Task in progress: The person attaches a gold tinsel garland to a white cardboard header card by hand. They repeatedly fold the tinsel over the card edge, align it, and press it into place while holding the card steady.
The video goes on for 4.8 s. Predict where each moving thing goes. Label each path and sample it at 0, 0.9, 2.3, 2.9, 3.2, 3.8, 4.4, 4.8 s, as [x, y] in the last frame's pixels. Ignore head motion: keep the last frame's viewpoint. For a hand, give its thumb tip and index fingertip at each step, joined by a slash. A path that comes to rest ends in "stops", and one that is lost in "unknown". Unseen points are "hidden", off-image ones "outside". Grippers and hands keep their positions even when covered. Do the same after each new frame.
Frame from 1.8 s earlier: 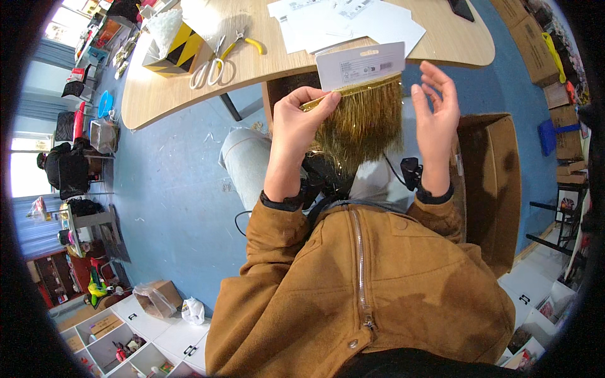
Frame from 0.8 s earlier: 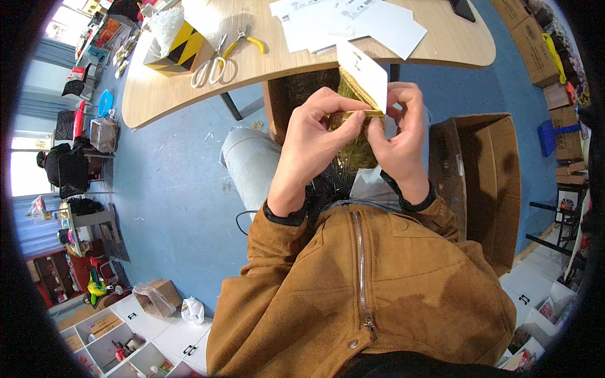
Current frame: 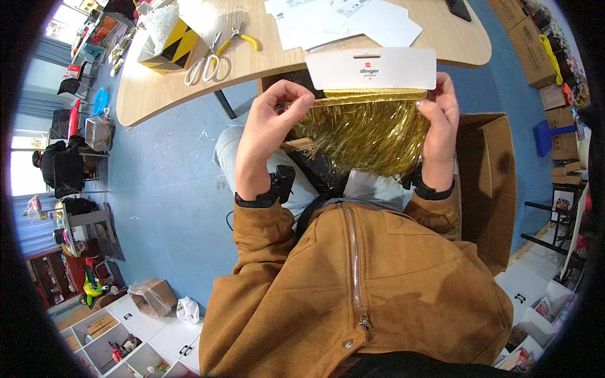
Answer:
white cardboard header card: [371, 69] [383, 69] [378, 66] [368, 65] [352, 78] [379, 72] [374, 68] [371, 71]
gold tinsel garland: [367, 130] [374, 130] [374, 132] [347, 138] [356, 139] [367, 132] [373, 129] [347, 135]
left hand: [312, 98]/[309, 100] [320, 99]/[316, 96] [327, 97]/[322, 98] [357, 112]/[353, 106] [357, 117]/[354, 105] [320, 106]/[315, 98] [328, 97]/[322, 100] [349, 108]/[344, 103]
right hand: [420, 100]/[422, 80] [435, 98]/[431, 77] [425, 92]/[420, 75] [359, 118]/[373, 94] [373, 114]/[386, 96] [429, 106]/[430, 80] [421, 91]/[419, 73] [366, 118]/[374, 93]

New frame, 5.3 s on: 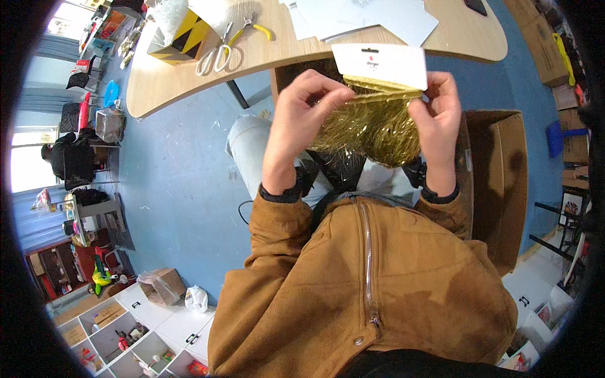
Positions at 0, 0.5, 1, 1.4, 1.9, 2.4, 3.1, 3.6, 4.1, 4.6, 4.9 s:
white cardboard header card: [380, 64] [387, 65] [388, 62] [375, 55] [371, 70] [383, 65] [383, 58] [384, 71] [379, 65] [396, 51] [376, 44]
gold tinsel garland: [371, 123] [380, 127] [382, 125] [355, 119] [356, 134] [374, 123] [379, 121] [356, 128] [356, 129] [369, 127] [366, 116]
left hand: [347, 94]/[346, 93] [338, 98]/[333, 97] [341, 97]/[332, 97] [355, 98]/[348, 95] [365, 109]/[360, 99] [338, 104]/[334, 91] [340, 93]/[333, 92] [355, 100]/[348, 97] [367, 98]/[354, 95] [377, 107]/[366, 99] [383, 115]/[373, 104]
right hand: [410, 95]/[418, 80] [439, 96]/[438, 74] [440, 91]/[436, 72] [386, 107]/[387, 86] [372, 107]/[385, 88] [428, 98]/[431, 76] [435, 83]/[434, 63] [369, 100]/[367, 88] [377, 106]/[380, 91] [374, 109]/[389, 92] [378, 112]/[393, 98]

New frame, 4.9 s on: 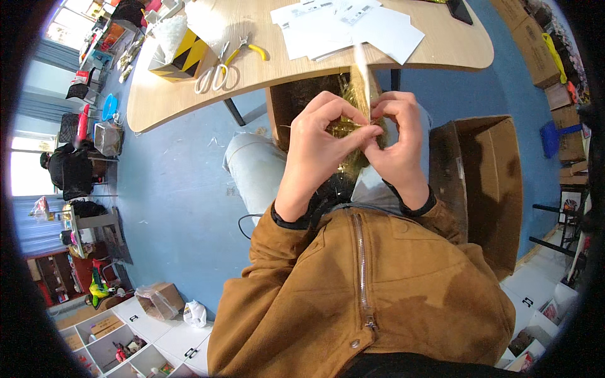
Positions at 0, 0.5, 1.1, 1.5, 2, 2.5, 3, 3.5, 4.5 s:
white cardboard header card: [361, 62] [375, 80] [378, 83] [373, 78] [337, 61] [334, 60] [330, 60] [351, 65] [375, 73]
gold tinsel garland: [354, 130] [367, 140] [367, 145] [372, 143] [346, 118] [341, 117] [341, 113] [339, 134] [360, 137]
left hand: [370, 129]/[360, 119] [326, 119]/[323, 111] [325, 118]/[319, 113] [328, 108]/[320, 110] [308, 93]/[306, 100] [301, 92]/[299, 97] [301, 92]/[298, 98] [334, 106]/[329, 105] [316, 111]/[314, 106]
right hand: [366, 126]/[379, 112] [414, 116]/[416, 93] [430, 113]/[425, 86] [426, 101]/[413, 83] [343, 152]/[343, 106] [359, 120]/[360, 80] [367, 152]/[360, 143] [349, 114]/[352, 92] [415, 109]/[412, 84]

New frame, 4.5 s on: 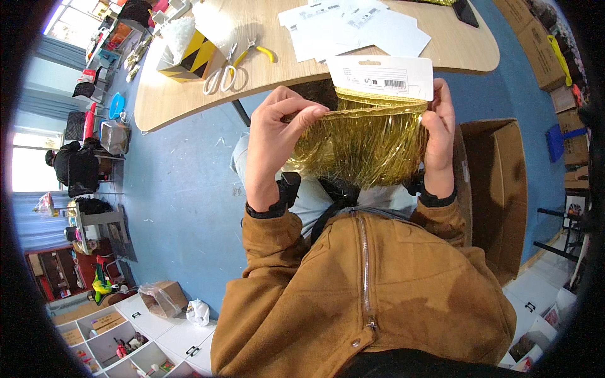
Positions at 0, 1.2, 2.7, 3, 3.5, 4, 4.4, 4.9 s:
gold tinsel garland: [367, 140] [381, 149] [370, 142] [376, 143] [378, 148] [368, 134] [360, 148] [369, 138]
left hand: [324, 113]/[321, 108] [327, 116]/[324, 113] [333, 122]/[333, 113] [326, 114]/[324, 108] [332, 115]/[326, 115] [329, 104]/[323, 107] [361, 119]/[358, 111] [366, 126]/[361, 118]
right hand: [421, 112]/[418, 88] [444, 108]/[428, 77] [416, 114]/[418, 94] [429, 114]/[429, 91] [435, 107]/[423, 82] [424, 99]/[440, 82] [374, 126]/[382, 103] [391, 120]/[402, 106]

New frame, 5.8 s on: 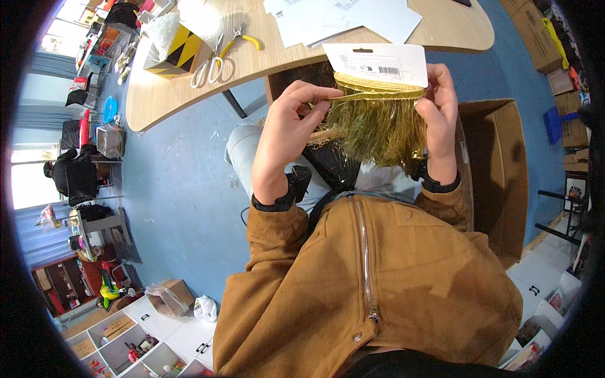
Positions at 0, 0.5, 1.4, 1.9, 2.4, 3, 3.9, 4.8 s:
white cardboard header card: [376, 63] [380, 64] [376, 64] [366, 66] [370, 65] [363, 66] [376, 60] [375, 65]
gold tinsel garland: [378, 121] [382, 124] [382, 133] [361, 124] [350, 131] [366, 128] [374, 131] [356, 135]
left hand: [327, 105]/[335, 96] [339, 108]/[336, 102] [326, 99]/[323, 100] [330, 92]/[326, 94] [344, 95]/[341, 94] [351, 106]/[345, 106] [319, 89]/[317, 92] [364, 103]/[359, 97]
right hand: [419, 100]/[417, 76] [423, 98]/[421, 76] [433, 95]/[424, 64] [398, 86]/[403, 77] [363, 100]/[366, 89] [382, 105]/[391, 88] [432, 92]/[421, 68] [369, 110]/[383, 92]

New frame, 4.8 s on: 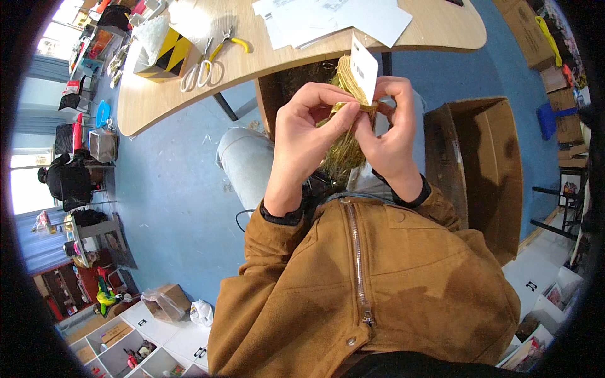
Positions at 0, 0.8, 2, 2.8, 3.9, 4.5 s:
white cardboard header card: [364, 66] [365, 65] [322, 23] [332, 22] [328, 20] [325, 21]
gold tinsel garland: [346, 137] [363, 140] [306, 76] [321, 77] [319, 51] [319, 54]
left hand: [353, 105]/[348, 99] [301, 89]/[301, 91] [252, 25]/[243, 23] [301, 36]/[288, 36] [360, 74]/[368, 65] [369, 77]/[375, 65]
right hand: [358, 112]/[373, 93] [418, 103]/[413, 72] [323, 47]/[321, 39] [327, 47]/[328, 36] [337, 50]/[344, 28] [339, 47]/[348, 30]

